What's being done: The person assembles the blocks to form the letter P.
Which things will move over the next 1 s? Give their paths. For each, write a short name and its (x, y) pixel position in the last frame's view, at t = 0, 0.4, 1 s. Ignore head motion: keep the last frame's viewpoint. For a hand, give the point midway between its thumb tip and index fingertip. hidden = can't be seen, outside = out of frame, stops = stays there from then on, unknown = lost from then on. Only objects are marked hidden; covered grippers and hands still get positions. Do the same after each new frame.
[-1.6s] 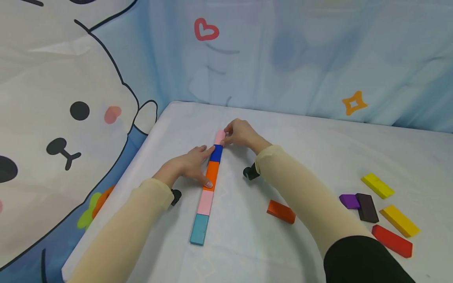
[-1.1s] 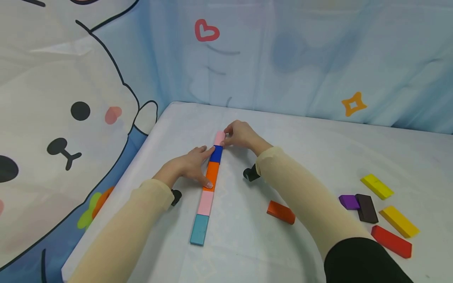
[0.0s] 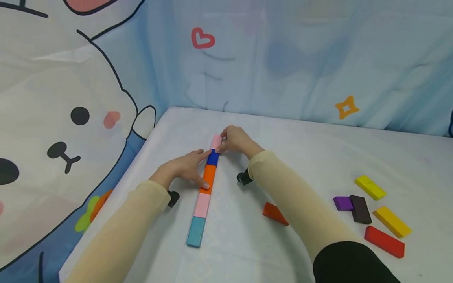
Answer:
left hand: (224, 166) (225, 158) (227, 156)

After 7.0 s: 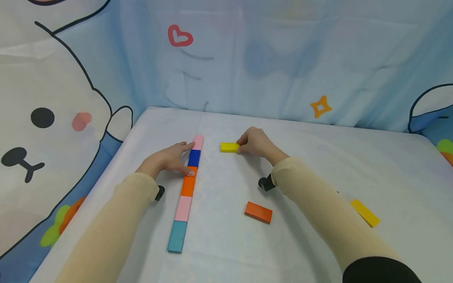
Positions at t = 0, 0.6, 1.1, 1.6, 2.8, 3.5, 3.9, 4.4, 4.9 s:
lemon yellow block: (230, 147) (222, 145) (217, 144) (213, 143) stops
right hand: (251, 147) (242, 144) (237, 142) (233, 142) (233, 142) (233, 142) (239, 142) (248, 148) (260, 162)

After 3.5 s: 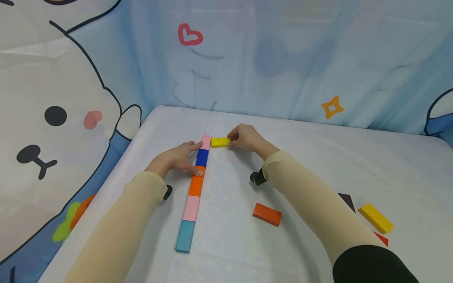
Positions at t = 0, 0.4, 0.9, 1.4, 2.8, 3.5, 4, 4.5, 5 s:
orange block: (267, 215) (267, 215) (267, 215) (267, 215) (266, 214) (267, 213) (265, 204) (261, 192) (257, 178)
right hand: (241, 142) (247, 142) (256, 149) (268, 163) (286, 216) (288, 218) (286, 207) (282, 193) (278, 180)

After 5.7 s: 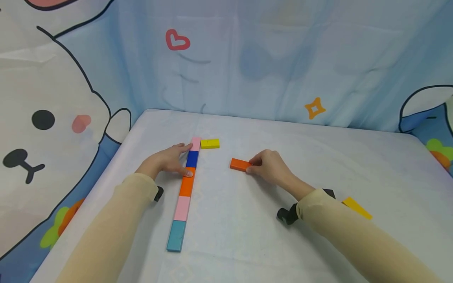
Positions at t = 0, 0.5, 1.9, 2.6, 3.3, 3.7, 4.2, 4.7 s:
orange block: (241, 165) (238, 159) (233, 150) (231, 147) stops
right hand: (260, 166) (256, 159) (252, 151) (250, 149) stops

